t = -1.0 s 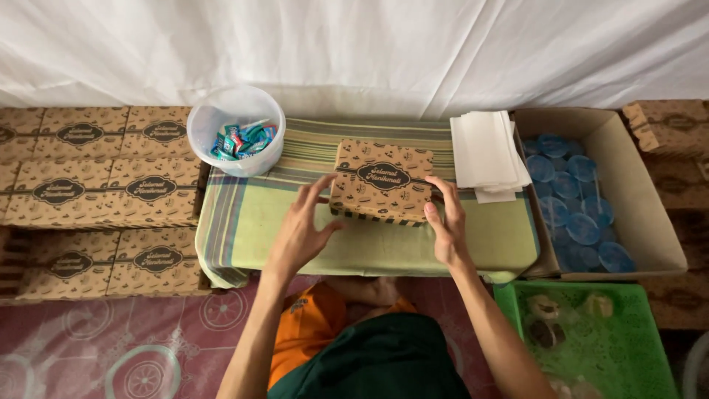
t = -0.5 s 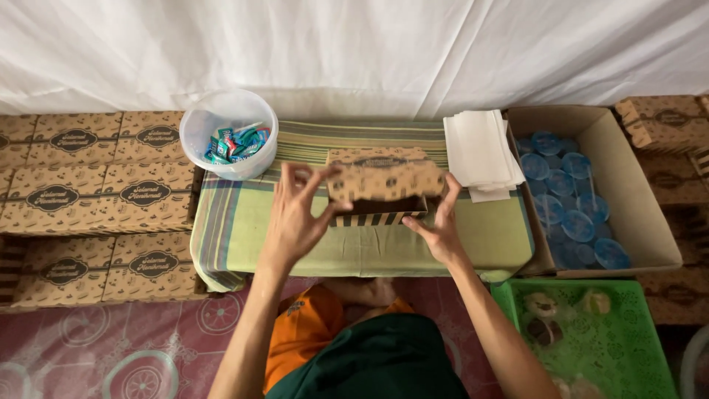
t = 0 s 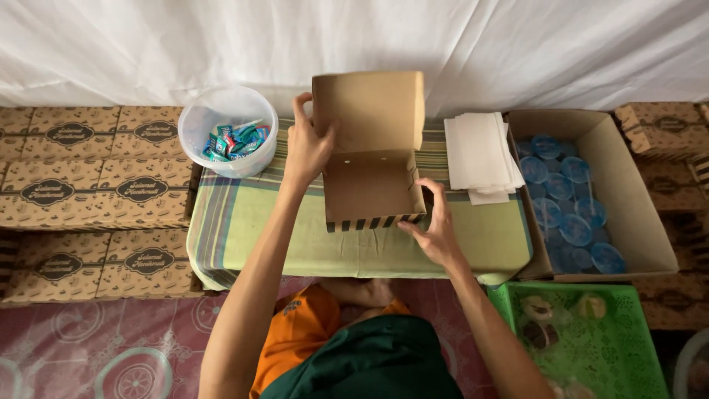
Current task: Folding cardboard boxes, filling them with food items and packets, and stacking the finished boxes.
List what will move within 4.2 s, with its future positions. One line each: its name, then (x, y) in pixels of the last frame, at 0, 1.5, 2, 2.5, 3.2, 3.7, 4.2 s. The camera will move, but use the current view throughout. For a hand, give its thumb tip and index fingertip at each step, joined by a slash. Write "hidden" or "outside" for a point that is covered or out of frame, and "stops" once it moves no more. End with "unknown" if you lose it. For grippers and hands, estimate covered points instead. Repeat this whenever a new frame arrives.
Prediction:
white paper napkin: (479, 151) (479, 151) (479, 151) (484, 151) (480, 140) (402, 187) (393, 212)
left hand: (335, 126)/(313, 97) (332, 162)/(331, 151) (336, 164)/(335, 152) (333, 164)/(332, 152) (332, 164)/(332, 150) (385, 227)/(362, 190) (390, 245)/(387, 232)
right hand: (393, 223)/(415, 182) (563, 218)/(574, 203) (542, 202)/(550, 193) (509, 175)/(519, 169) (490, 178)/(501, 171) (436, 208)/(434, 207) (392, 258)/(403, 210)

